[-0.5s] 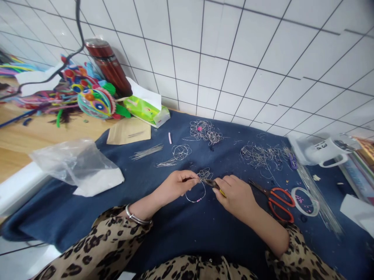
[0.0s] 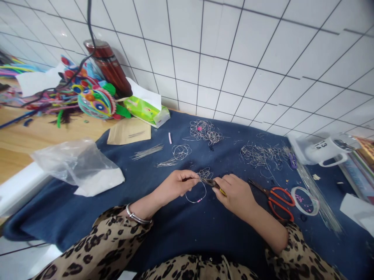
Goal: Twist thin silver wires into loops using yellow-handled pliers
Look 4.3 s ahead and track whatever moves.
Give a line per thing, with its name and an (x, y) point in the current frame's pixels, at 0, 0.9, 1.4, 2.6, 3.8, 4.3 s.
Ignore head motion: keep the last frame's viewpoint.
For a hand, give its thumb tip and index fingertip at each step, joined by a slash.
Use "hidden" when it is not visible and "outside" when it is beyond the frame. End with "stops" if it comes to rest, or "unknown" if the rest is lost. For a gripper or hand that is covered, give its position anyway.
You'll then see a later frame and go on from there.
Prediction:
yellow-handled pliers: (216, 185) (221, 182) (218, 182) (215, 187) (221, 189) (224, 183)
left hand: (198, 180)/(200, 181) (196, 176)/(197, 180) (198, 180)/(199, 183) (200, 185)/(200, 189) (201, 183)/(202, 187) (200, 182)/(201, 184)
right hand: (217, 189)/(215, 182) (222, 185)/(219, 179) (221, 187)/(218, 177) (220, 191)/(217, 181) (223, 194)/(221, 184) (227, 187)/(224, 179)

